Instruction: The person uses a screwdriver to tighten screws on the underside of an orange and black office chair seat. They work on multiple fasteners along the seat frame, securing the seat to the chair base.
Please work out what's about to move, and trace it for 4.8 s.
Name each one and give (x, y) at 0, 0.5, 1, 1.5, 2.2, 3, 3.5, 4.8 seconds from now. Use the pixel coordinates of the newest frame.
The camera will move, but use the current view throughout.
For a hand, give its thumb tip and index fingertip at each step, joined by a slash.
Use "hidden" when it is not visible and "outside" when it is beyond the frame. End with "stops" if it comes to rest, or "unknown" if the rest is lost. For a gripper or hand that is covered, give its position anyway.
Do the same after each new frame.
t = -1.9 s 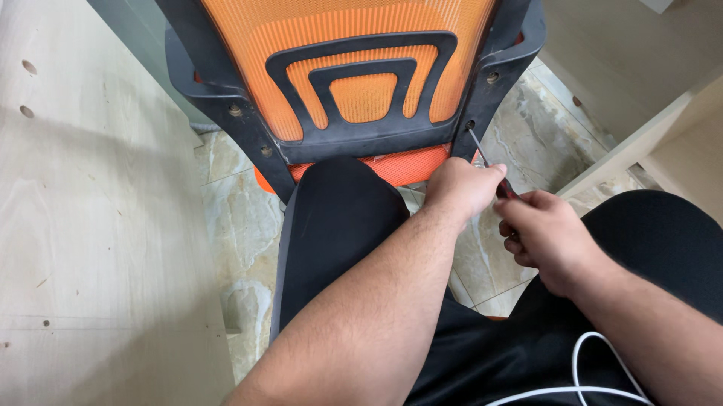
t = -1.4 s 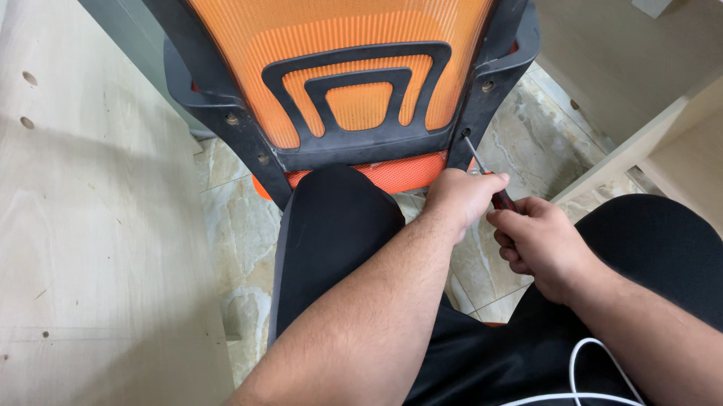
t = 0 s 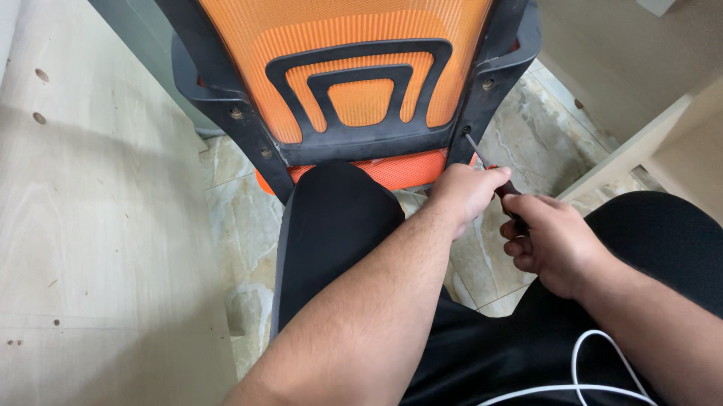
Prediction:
left hand: (509, 171)/(505, 192) (510, 170)/(497, 194) (507, 169)/(501, 189) (509, 175)/(507, 195) (497, 220)/(499, 214) (500, 183)/(499, 193) (498, 174)/(494, 192) (506, 165)/(497, 191)
right hand: (515, 205)/(510, 214) (513, 202)/(503, 218) (525, 200)/(505, 215) (517, 205)/(510, 209) (511, 211)/(506, 202) (515, 204)/(500, 203) (517, 203)/(505, 213) (505, 217)/(501, 222)

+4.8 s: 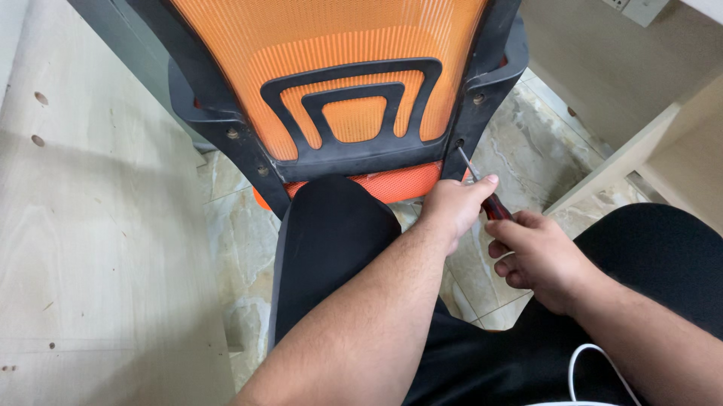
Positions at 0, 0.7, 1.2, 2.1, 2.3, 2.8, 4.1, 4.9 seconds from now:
right hand: (496, 227)/(493, 232) (507, 214)/(494, 228) (507, 208)/(494, 224) (494, 222)/(496, 229) (508, 206)/(493, 223) (509, 207)/(492, 223) (499, 214)/(491, 222) (502, 215)/(497, 223)

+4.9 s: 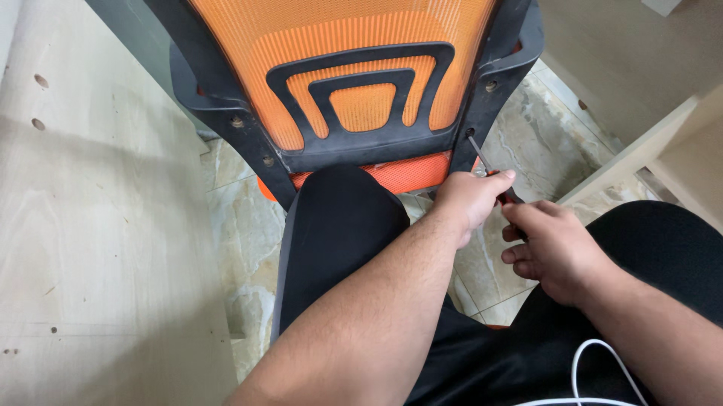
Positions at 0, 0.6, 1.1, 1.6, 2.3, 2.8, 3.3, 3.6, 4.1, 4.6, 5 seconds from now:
left hand: (513, 172)/(508, 197) (515, 181)/(497, 203) (511, 181)/(497, 200) (508, 176)/(497, 200) (507, 170)/(511, 191) (505, 168)/(506, 190) (508, 166)/(507, 189) (507, 167)/(492, 190) (503, 161)/(490, 185) (507, 163)/(500, 191) (510, 170)/(498, 194)
right hand: (513, 210)/(507, 218) (507, 218)/(500, 223) (508, 212)/(503, 222) (503, 217)/(502, 221) (527, 198)/(505, 214) (524, 200)/(503, 214) (521, 200)/(500, 216) (511, 208)/(504, 217) (513, 206)/(508, 213) (513, 206)/(501, 218) (507, 212)/(498, 213)

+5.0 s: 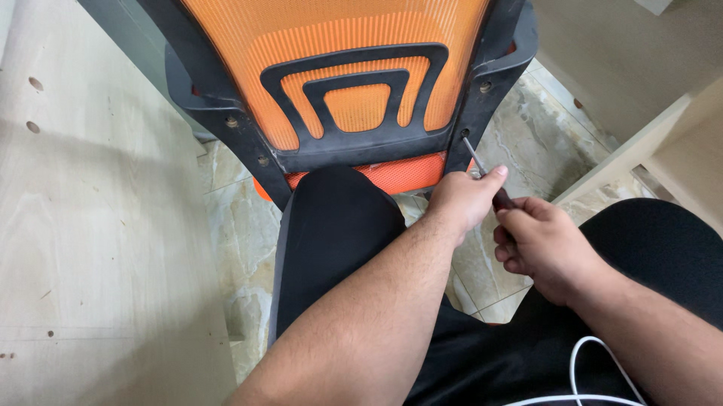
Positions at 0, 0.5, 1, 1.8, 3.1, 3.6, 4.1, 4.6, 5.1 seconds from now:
left hand: (504, 169)/(492, 194) (492, 220)/(501, 217) (488, 209)/(512, 210) (494, 175)/(497, 191) (494, 167)/(475, 189) (494, 166)/(482, 193) (500, 162)/(494, 192) (502, 169)/(495, 196) (504, 168)/(488, 195)
right hand: (501, 211)/(492, 213) (523, 202)/(502, 204) (524, 201)/(497, 200) (510, 198)/(492, 214) (507, 207)/(495, 215) (509, 205)/(499, 216) (507, 205)/(495, 217) (517, 207)/(501, 218) (510, 204)/(499, 215)

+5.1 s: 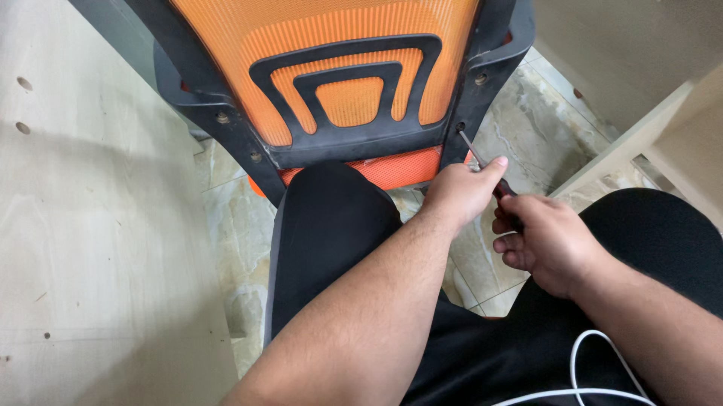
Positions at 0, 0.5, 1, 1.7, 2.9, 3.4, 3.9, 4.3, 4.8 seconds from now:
left hand: (503, 163)/(487, 191) (502, 167)/(485, 193) (504, 166)/(487, 191) (503, 160)/(502, 188) (503, 170)/(487, 193) (501, 167)/(482, 190) (500, 163)/(489, 182) (503, 163)/(499, 189) (499, 163)/(492, 188)
right hand: (509, 199)/(499, 211) (505, 205)/(493, 214) (503, 208)/(495, 213) (513, 189)/(494, 209) (496, 214)/(495, 217) (501, 203)/(498, 213) (515, 201)/(506, 211) (515, 198)/(496, 212) (514, 196)/(487, 209)

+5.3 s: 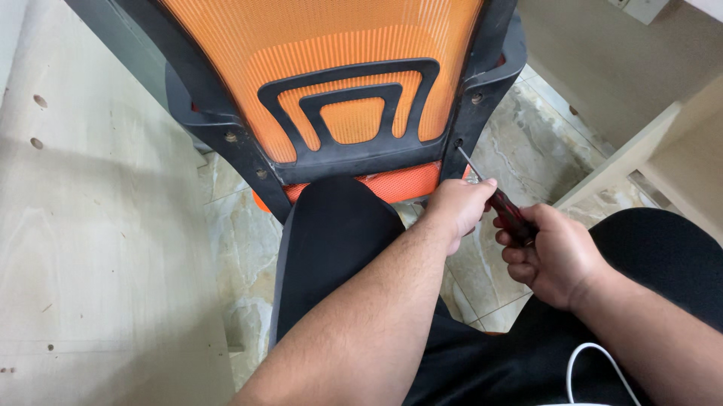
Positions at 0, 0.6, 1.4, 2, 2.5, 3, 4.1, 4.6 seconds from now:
left hand: (495, 178)/(491, 205) (495, 180)/(489, 199) (505, 175)/(508, 196) (502, 176)/(496, 195) (501, 168)/(487, 186) (498, 168)/(486, 184) (496, 164)/(498, 184) (494, 166)/(503, 184)
right hand: (520, 213)/(500, 223) (496, 225)/(498, 228) (520, 205)/(504, 223) (517, 206)/(507, 219) (522, 202)/(509, 215) (522, 205)/(505, 219) (519, 203)/(511, 214) (524, 196)/(504, 216)

